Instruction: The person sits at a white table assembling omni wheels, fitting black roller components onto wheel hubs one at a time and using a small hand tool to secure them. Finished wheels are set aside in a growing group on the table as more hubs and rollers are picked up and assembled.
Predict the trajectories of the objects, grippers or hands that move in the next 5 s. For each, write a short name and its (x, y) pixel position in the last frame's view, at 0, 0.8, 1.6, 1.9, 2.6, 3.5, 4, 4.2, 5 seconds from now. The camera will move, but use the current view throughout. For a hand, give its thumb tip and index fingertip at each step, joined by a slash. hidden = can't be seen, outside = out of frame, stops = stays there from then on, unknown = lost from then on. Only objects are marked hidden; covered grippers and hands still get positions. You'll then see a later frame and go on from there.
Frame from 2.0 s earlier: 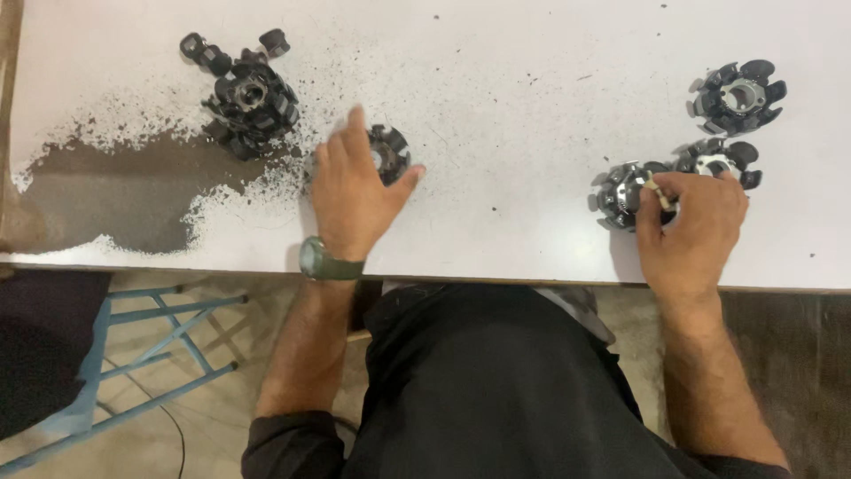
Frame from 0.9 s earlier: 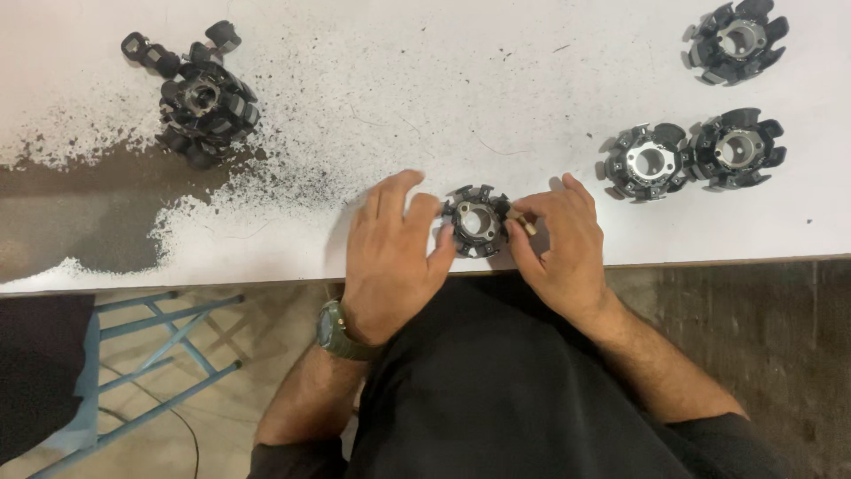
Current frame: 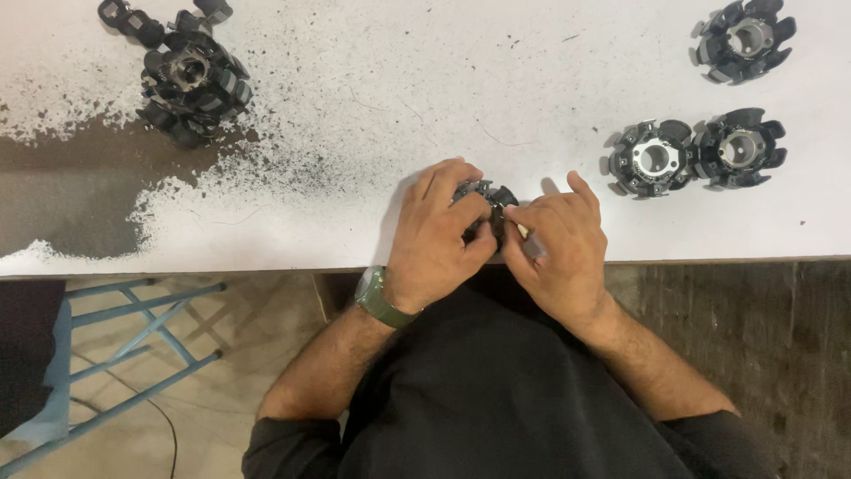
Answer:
small blade tool with taped handle: (516, 226) (519, 228) (517, 209) (514, 213) (512, 227) (501, 216) (644, 152) (655, 149) (603, 210)
black wheel hub with metal center: (653, 158) (653, 158) (653, 158) (653, 158) (653, 158) (653, 158) (699, 130) (711, 122) (711, 122)
black wheel hub with metal center: (481, 217) (486, 218) (485, 220) (482, 221) (485, 227) (496, 227) (621, 159) (630, 157) (634, 159)
black wheel hub with metal center: (190, 72) (190, 72) (190, 72) (190, 72) (190, 72) (190, 72) (206, 61) (314, 135) (503, 216)
left hand: (481, 226)/(480, 214) (484, 213)/(481, 207) (480, 209)/(471, 196) (473, 213)/(473, 190) (470, 211)/(472, 196) (479, 235)/(481, 215) (270, 79)/(165, 2) (356, 187)/(272, 36) (519, 245)/(524, 185)
right hand: (510, 225)/(512, 214) (513, 224)/(511, 213) (509, 211)/(516, 202) (506, 214)/(511, 202) (501, 228)/(508, 218) (507, 226)/(509, 220) (636, 158)/(646, 158) (651, 155)/(659, 160) (595, 215)/(620, 204)

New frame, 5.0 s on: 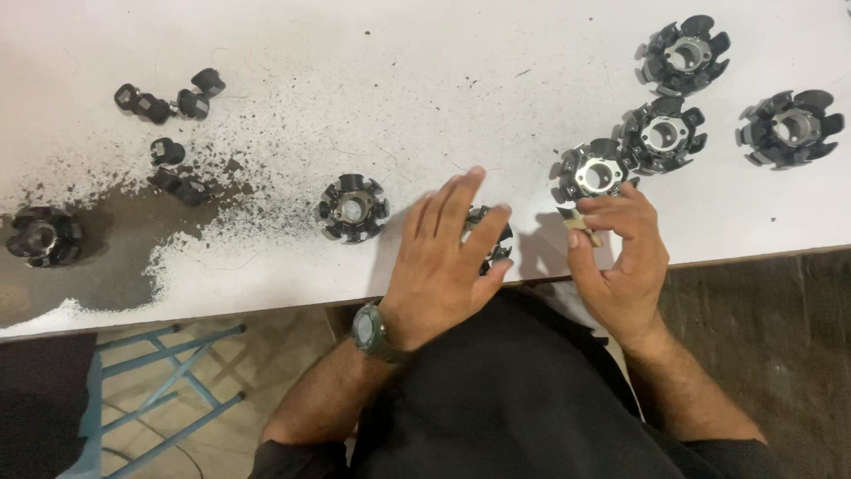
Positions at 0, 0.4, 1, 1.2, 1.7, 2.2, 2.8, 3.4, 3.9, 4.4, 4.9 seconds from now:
small blade tool with taped handle: (580, 225) (520, 255) (512, 254) (511, 251) (515, 253) (523, 241) (517, 239) (512, 253) (508, 231) (576, 196) (501, 259)
black wheel hub with metal center: (479, 239) (482, 246) (477, 247) (478, 245) (480, 246) (478, 249) (480, 249) (483, 251) (501, 244) (563, 181) (567, 182)
black wheel hub with metal center: (352, 209) (352, 209) (352, 209) (352, 209) (352, 209) (352, 209) (352, 209) (352, 209) (352, 209) (447, 242) (459, 249)
left hand: (504, 265)/(499, 208) (481, 251)/(477, 235) (479, 251)/(476, 239) (489, 252)/(483, 241) (483, 245)/(478, 237) (475, 243)/(469, 212) (472, 231)/(469, 221) (469, 245)/(468, 226) (472, 237)/(464, 224) (479, 275)/(456, 186) (464, 250)/(457, 234)
right hand: (573, 230)/(593, 218) (511, 257)/(514, 244) (505, 256)/(507, 241) (503, 251)/(505, 238) (512, 251)/(508, 239) (515, 240)/(519, 228) (508, 240)/(511, 227) (503, 252)/(504, 241) (518, 240)/(517, 230) (565, 199)/(578, 188) (492, 257)/(490, 244)

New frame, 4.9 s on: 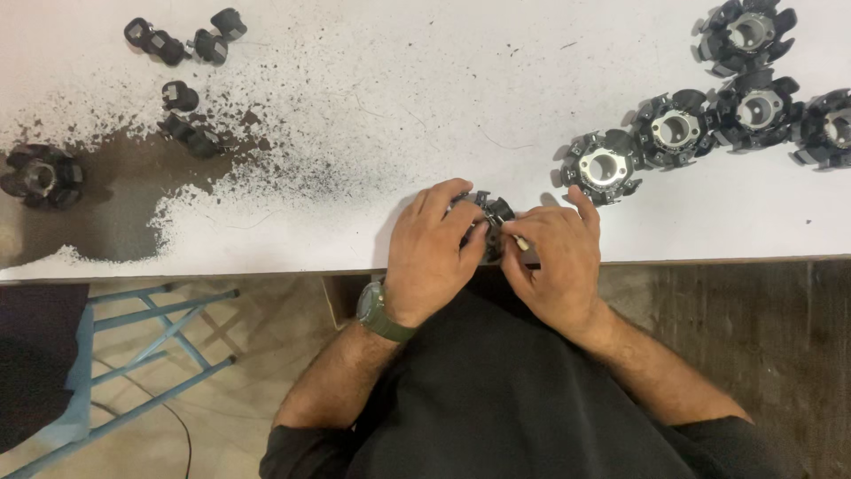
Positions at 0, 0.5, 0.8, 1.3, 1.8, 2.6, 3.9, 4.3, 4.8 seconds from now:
small blade tool with taped handle: (519, 241) (517, 239) (519, 234) (520, 238) (514, 230) (523, 222) (511, 235) (505, 218) (577, 165)
black wheel hub with metal center: (601, 166) (601, 166) (601, 166) (601, 166) (601, 166) (601, 166) (601, 166) (601, 166) (623, 131)
black wheel hub with metal center: (481, 226) (481, 228) (484, 228) (483, 228) (483, 228) (481, 230) (487, 230) (496, 228) (556, 176)
black wheel hub with metal center: (43, 177) (43, 177) (43, 177) (43, 177) (43, 177) (43, 177) (43, 177) (43, 177) (184, 56)
left hand: (481, 229)/(476, 212) (486, 239)/(484, 223) (489, 227)/(482, 220) (487, 228)/(482, 218) (483, 227)/(477, 224) (474, 218)/(464, 207) (468, 225)/(471, 210) (479, 228)/(482, 212) (238, 49)/(156, 46)
right hand: (508, 238)/(510, 225) (507, 237)/(509, 224) (511, 238)/(514, 222) (511, 234)/(513, 223) (508, 233)/(508, 226) (510, 218)/(516, 210) (501, 235)/(506, 224) (507, 228)/(506, 219) (568, 171)/(574, 160)

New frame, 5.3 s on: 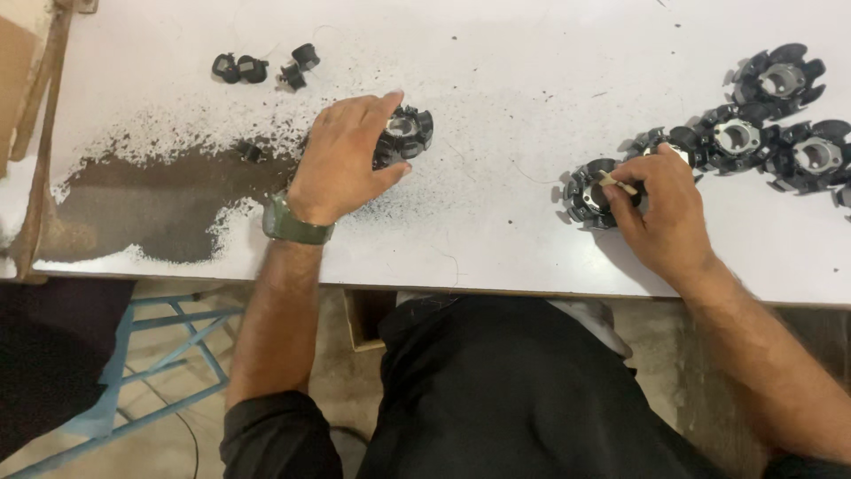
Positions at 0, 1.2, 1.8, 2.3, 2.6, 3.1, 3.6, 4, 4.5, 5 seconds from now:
small blade tool with taped handle: (617, 184) (612, 186) (589, 248) (550, 270) (549, 267) (553, 264) (553, 265) (555, 256) (553, 256) (548, 267)
black wheel hub with metal center: (402, 130) (420, 132) (516, 250) (514, 253) (513, 250) (520, 255) (521, 253) (515, 255) (509, 256) (514, 261)
left hand: (408, 171)/(398, 93) (421, 177)/(439, 92) (529, 285)/(536, 237) (513, 259)/(511, 242) (511, 252)/(511, 241) (522, 254)/(516, 245) (521, 252)/(516, 242) (514, 239)/(512, 227) stops
right hand: (610, 191)/(619, 179) (602, 190)/(612, 180) (585, 256)/(601, 242) (540, 274)/(545, 256) (538, 267)/(543, 250) (545, 267)/(548, 250) (547, 266)/(545, 252) (544, 252)/(549, 242) (540, 254)/(548, 240) (536, 265)/(541, 251)

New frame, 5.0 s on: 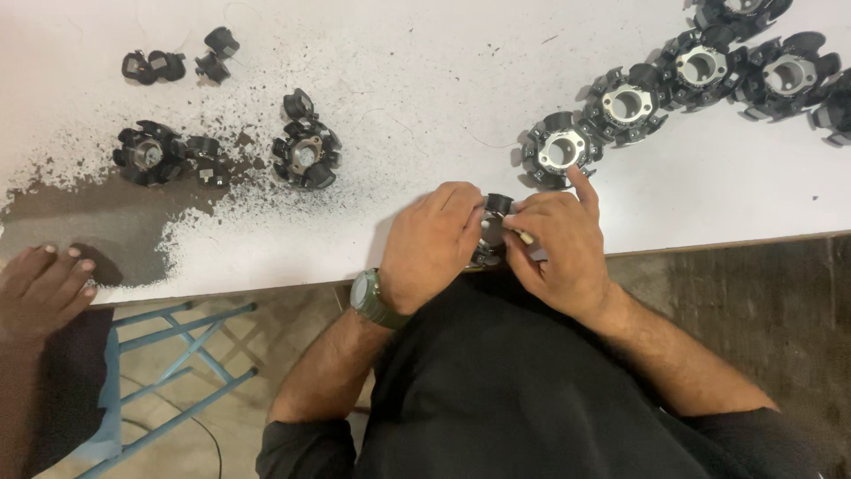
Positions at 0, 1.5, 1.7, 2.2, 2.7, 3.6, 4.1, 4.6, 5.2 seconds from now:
small blade tool with taped handle: (521, 234) (674, 103) (642, 128) (563, 189) (526, 239) (527, 231) (526, 234) (530, 223) (525, 232)
black wheel hub with metal center: (560, 150) (643, 114) (692, 26) stops
black wheel hub with metal center: (488, 232) (559, 134) (554, 135) (650, 97) stops
black wheel hub with metal center: (306, 156) (306, 156) (322, 162) (469, 224) (488, 224) (490, 225) stops
left hand: (479, 212)/(475, 201) (347, 183)/(273, 137) (375, 182)/(283, 122) (509, 255)/(467, 160) (491, 233)/(483, 214) (497, 224)/(489, 217) (496, 225)/(489, 216) (482, 212)/(483, 195) (480, 213)/(479, 199)
right hand: (510, 233)/(511, 220) (666, 109)/(671, 104) (557, 187)/(550, 181) (561, 193)/(572, 174) (519, 242)/(521, 223) (520, 232)/(519, 215) (520, 234)/(514, 221) (522, 219)/(524, 208) (515, 231)/(516, 218)

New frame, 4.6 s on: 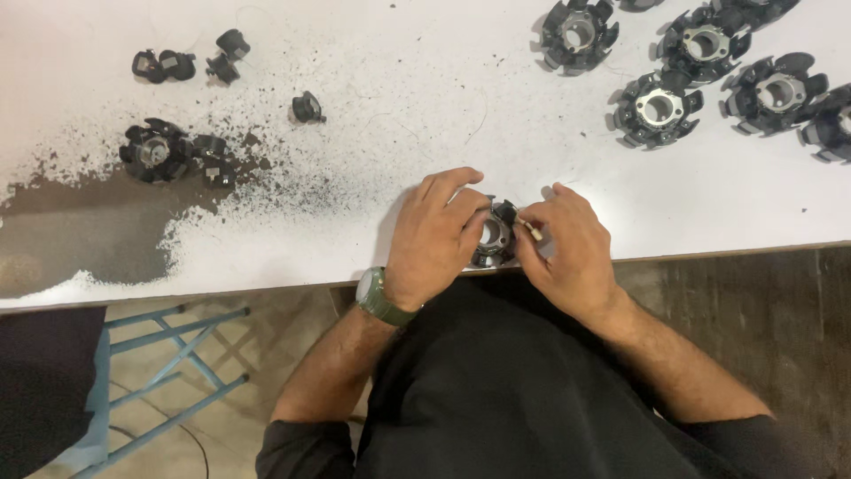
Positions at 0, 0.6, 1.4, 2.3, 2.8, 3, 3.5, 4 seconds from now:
small blade tool with taped handle: (531, 229) (525, 238) (510, 225) (623, 167) (610, 174) (581, 199) (584, 229) (534, 253)
black wheel hub with metal center: (491, 233) (492, 235) (499, 235) (623, 163) (645, 128) stops
black wheel hub with metal center: (156, 150) (156, 150) (156, 150) (156, 150) (192, 165) (285, 191) (497, 242) (502, 235)
small black roller piece: (210, 146) (210, 146) (210, 146) (216, 140) (253, 79) stops
small black roller piece: (219, 173) (219, 173) (219, 173) (233, 160) (276, 92) stops
left hand: (483, 217)/(485, 200) (482, 218)/(480, 204) (481, 231)/(483, 214) (270, 157)/(203, 131) (212, 168)/(163, 159) (330, 228)/(230, 147) (513, 290)/(527, 190) (502, 248)/(495, 223)
right hand: (522, 226)/(525, 214) (515, 237)/(517, 224) (510, 235)/(508, 227) (620, 169)/(628, 166) (607, 172)/(614, 162) (574, 198)/(587, 187) (576, 237)/(595, 221) (525, 256)/(532, 239)

